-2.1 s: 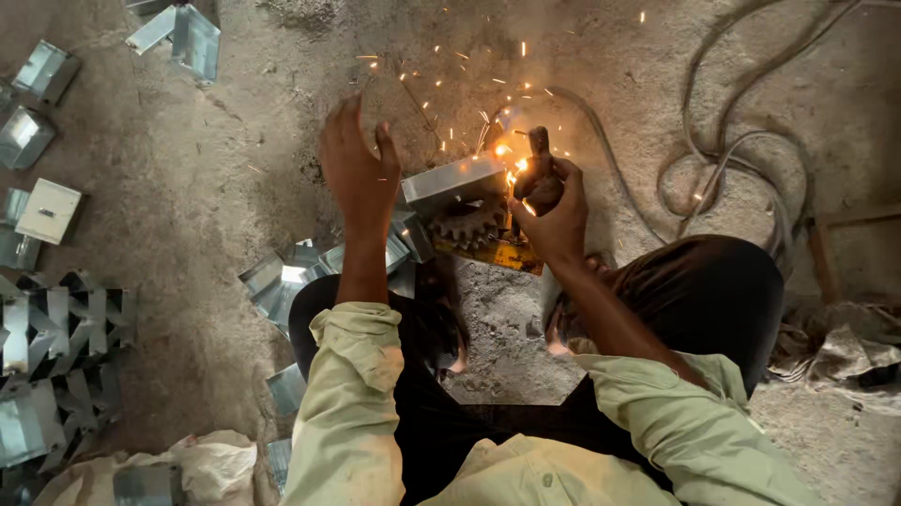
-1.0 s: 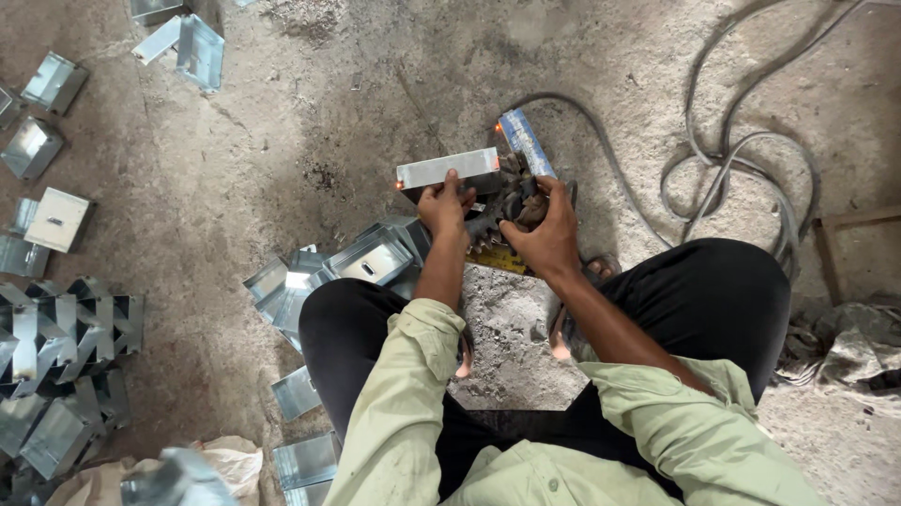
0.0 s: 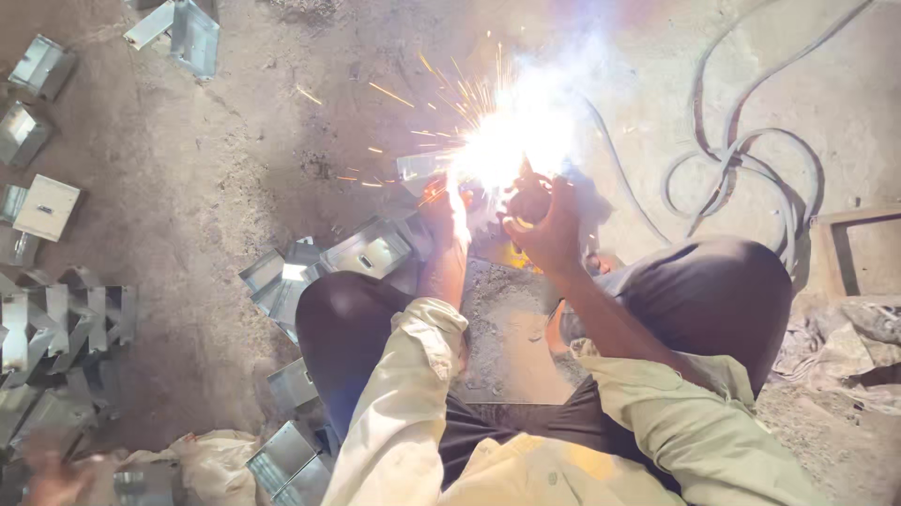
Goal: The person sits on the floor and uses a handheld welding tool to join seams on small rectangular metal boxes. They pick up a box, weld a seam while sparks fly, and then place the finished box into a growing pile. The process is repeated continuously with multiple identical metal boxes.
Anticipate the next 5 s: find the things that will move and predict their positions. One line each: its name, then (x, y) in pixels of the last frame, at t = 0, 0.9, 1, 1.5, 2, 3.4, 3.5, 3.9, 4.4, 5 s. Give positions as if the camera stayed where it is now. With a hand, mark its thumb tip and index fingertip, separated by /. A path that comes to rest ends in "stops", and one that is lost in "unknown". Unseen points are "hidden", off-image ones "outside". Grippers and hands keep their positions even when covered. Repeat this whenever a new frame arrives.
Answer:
welding electrode holder: (529, 197) (548, 184) (550, 182) (534, 191) (526, 196) (551, 185) (550, 184) (533, 194) (526, 201) (527, 201)
rectangular metal box: (445, 170) (450, 187) (448, 177) (465, 188) (455, 196) (466, 184) (463, 160) (443, 164) stops
left hand: (449, 175)/(452, 178) (463, 213)/(469, 206) (455, 198)/(464, 189) (454, 180)/(466, 164) (347, 128)/(353, 118) (479, 197)/(458, 167) (463, 179)/(442, 164) (441, 168)/(438, 167) (447, 163)/(446, 167) (447, 165)/(450, 168)
right hand: (507, 218)/(537, 178) (520, 204)/(564, 165) (521, 204)/(565, 165) (514, 215)/(547, 174) (509, 218)/(540, 180) (525, 202)/(564, 167) (525, 204)/(564, 168) (514, 214)/(546, 176) (508, 223)/(538, 180) (505, 220)/(534, 183)

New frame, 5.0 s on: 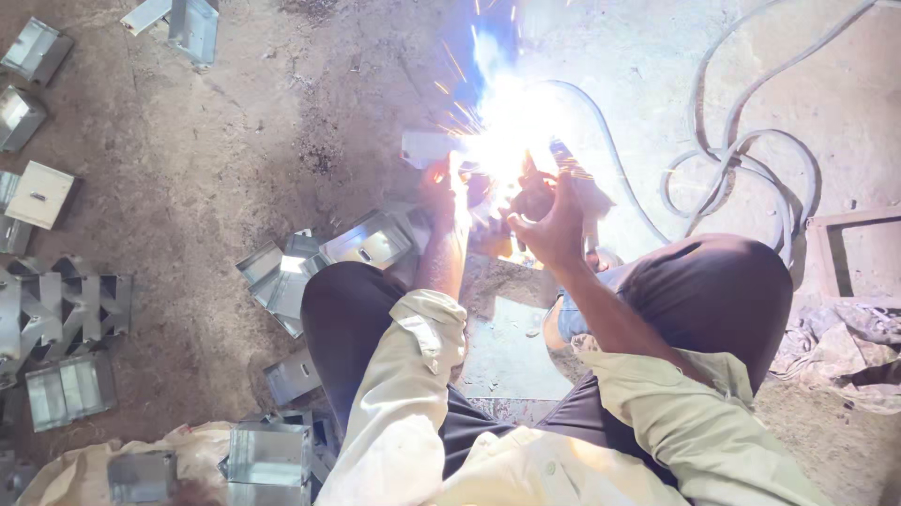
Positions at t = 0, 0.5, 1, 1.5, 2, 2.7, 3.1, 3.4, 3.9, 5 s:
welding electrode holder: (532, 194) (553, 182) (561, 187) (576, 208) (576, 194) (566, 202) (561, 199) (547, 205) (548, 181) (525, 195)
rectangular metal box: (448, 152) (458, 152) (456, 173) (46, 123) stops
rectangular metal box: hidden hidden (289, 321) (289, 321) (289, 321) (273, 328) (280, 328) (198, 238) (448, 176) (455, 173)
left hand: (452, 157)/(454, 160) (453, 157)/(454, 160) (437, 159)/(435, 160) (77, 308)/(78, 260) (369, 384)/(358, 378) (324, 329)/(300, 342) (298, 328)/(302, 338) (242, 278)/(209, 272) (416, 191)/(416, 163) (457, 208)/(454, 179)
right hand: (510, 213)/(540, 176) (525, 203)/(562, 166) (533, 204)/(575, 169) (575, 194)/(587, 180) (586, 172)/(568, 186) (572, 181)/(559, 189) (559, 176)/(558, 186) (541, 185)/(558, 176) (520, 202)/(556, 175) (506, 221)/(539, 176)

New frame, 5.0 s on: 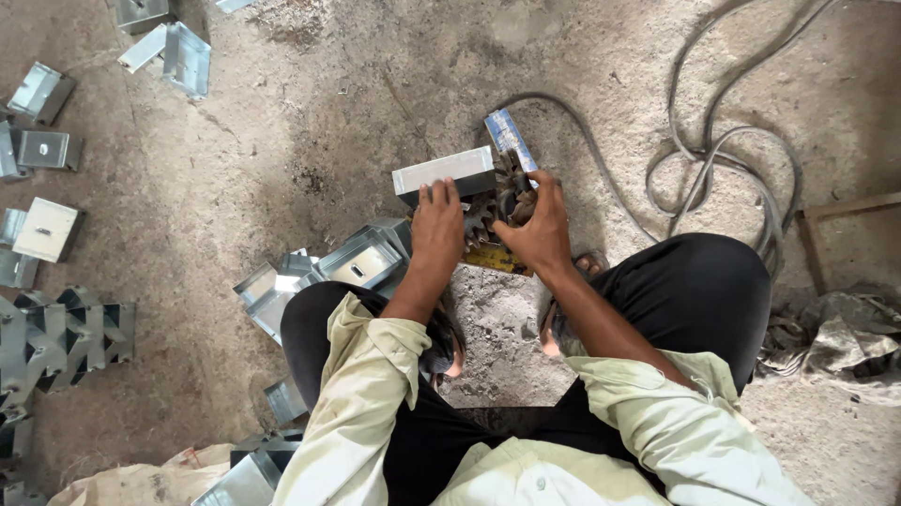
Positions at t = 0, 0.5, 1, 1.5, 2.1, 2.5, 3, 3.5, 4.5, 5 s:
welding electrode holder: (515, 194) (518, 190) (517, 193) (518, 196) (554, 173) (551, 177) (520, 190) (521, 192) (544, 178) (514, 187)
left hand: (451, 211)/(446, 182) (445, 204)/(442, 170) (446, 207)/(440, 172) (454, 206)/(440, 170) (461, 191)/(444, 204) (443, 183)/(461, 191) (422, 182)/(436, 189) (399, 193)/(428, 194) (428, 172)/(430, 165) (427, 159)/(438, 154)
right hand: (497, 221)/(528, 175) (500, 214)/(533, 170) (498, 221)/(531, 171) (492, 217)/(528, 175) (524, 192)/(569, 156) (521, 196)/(567, 156) (502, 216)/(536, 171) (501, 215)/(536, 171) (512, 201)/(561, 162) (486, 215)/(524, 166)

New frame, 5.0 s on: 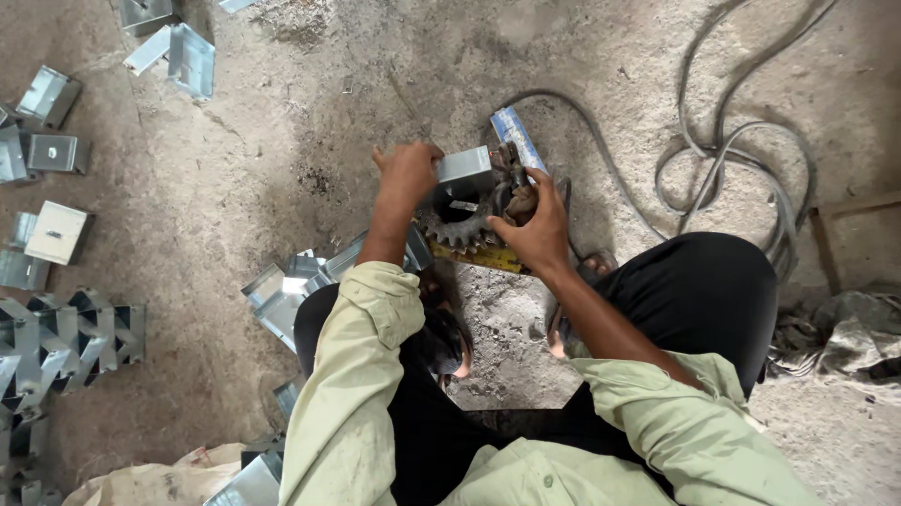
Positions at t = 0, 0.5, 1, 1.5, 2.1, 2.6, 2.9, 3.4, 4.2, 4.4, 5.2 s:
welding electrode holder: (518, 191) (513, 194) (515, 190) (515, 193) (528, 185) (541, 182) (538, 180) (530, 188) (513, 190) stops
rectangular metal box: (450, 173) (445, 180) (445, 180) (445, 180) (445, 180) (439, 179) (448, 198) (432, 173) stops
left hand: (431, 163)/(442, 158) (411, 127)/(404, 111) (402, 132)/(402, 121) (403, 133)/(400, 120) (440, 163)/(421, 123) (451, 196)/(452, 193) (451, 190)/(439, 160) (444, 178)/(446, 170) (459, 206)/(451, 181) (466, 210)/(458, 192) (473, 211)/(460, 198)
right hand: (491, 221)/(529, 170) (492, 215)/(531, 167) (487, 215)/(527, 169) (488, 215)/(522, 172) (500, 204)/(547, 165) (508, 201)/(558, 163) (506, 201)/(556, 161) (500, 211)/(544, 165) (489, 220)/(522, 162) stops

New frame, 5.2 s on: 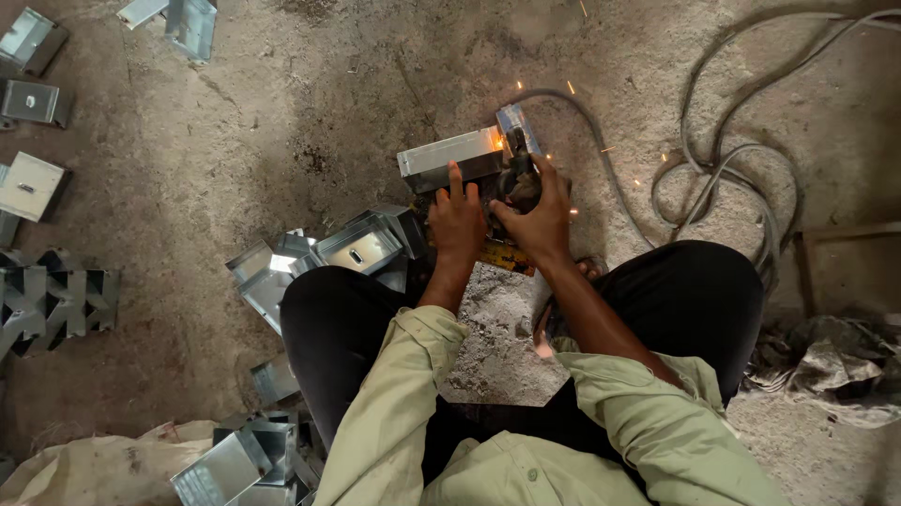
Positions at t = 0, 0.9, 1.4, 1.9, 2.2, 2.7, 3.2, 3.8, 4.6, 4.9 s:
welding electrode holder: (522, 180) (519, 181) (538, 175) (537, 173) (542, 174) (534, 181) (527, 185) (530, 186) (524, 190) (523, 192)
rectangular metal box: (450, 157) (448, 162) (451, 161) (447, 157) (450, 173) (461, 183) stops
left hand: (478, 202)/(467, 188) (488, 205)/(471, 185) (476, 188)/(466, 177) (445, 152)/(445, 153) (440, 175)/(442, 168) (455, 162)/(461, 158) (454, 158)/(453, 148) (415, 176)/(407, 150) stops
right hand: (496, 205)/(534, 153) (494, 206)/(532, 155) (506, 192)/(554, 150) (505, 192)/(554, 148) (509, 191)/(562, 149) (505, 202)/(552, 158) (506, 209)/(542, 167) (506, 208)/(546, 169) (502, 211)/(538, 167) (501, 212)/(533, 170)

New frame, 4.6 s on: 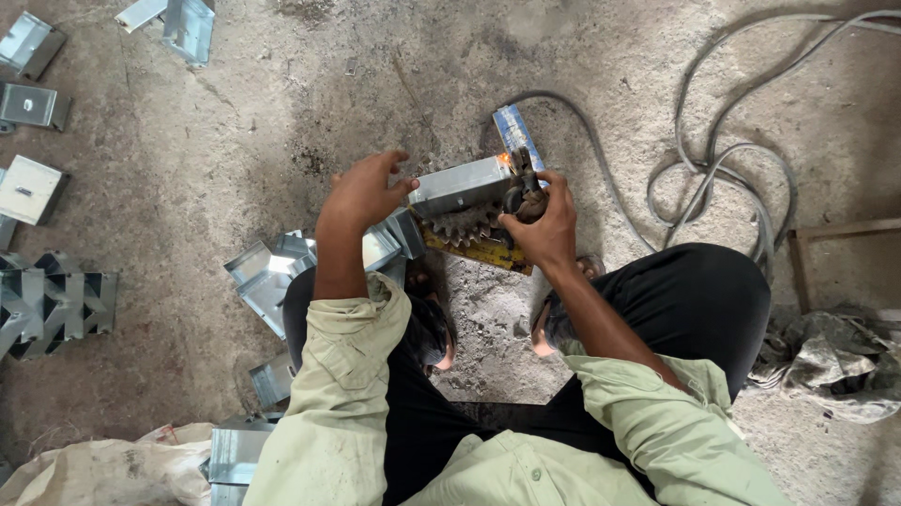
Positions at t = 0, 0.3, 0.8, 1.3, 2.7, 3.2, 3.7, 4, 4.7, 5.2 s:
welding electrode holder: (525, 195) (525, 197) (536, 192) (561, 180) (611, 177) (680, 160) (596, 196) (556, 180) (534, 179) (533, 183)
rectangular metal box: (460, 186) (460, 186) (460, 186) (477, 187) outside outside outside outside hidden hidden
rectangular metal box: (355, 253) (355, 253) (355, 253) (355, 253) (355, 253) (358, 256) (312, 183) (403, 141) (471, 167) (469, 172)
left hand: (417, 185)/(404, 156) (420, 187)/(408, 158) (417, 166)/(397, 123) (457, 198)/(463, 175) (356, 350)/(339, 344) (367, 287)/(355, 268) (287, 216)/(286, 198) (410, 166)/(378, 152) (456, 195)/(452, 144) (406, 126)/(392, 96)
right hand: (504, 216)/(539, 172) (502, 217)/(535, 176) (511, 211)/(552, 170) (535, 198)/(580, 166) (621, 133)/(615, 136) (711, 144)/(672, 156) (608, 172)/(587, 173) (531, 199)/(561, 174) (503, 205)/(550, 159) (502, 209)/(547, 160)

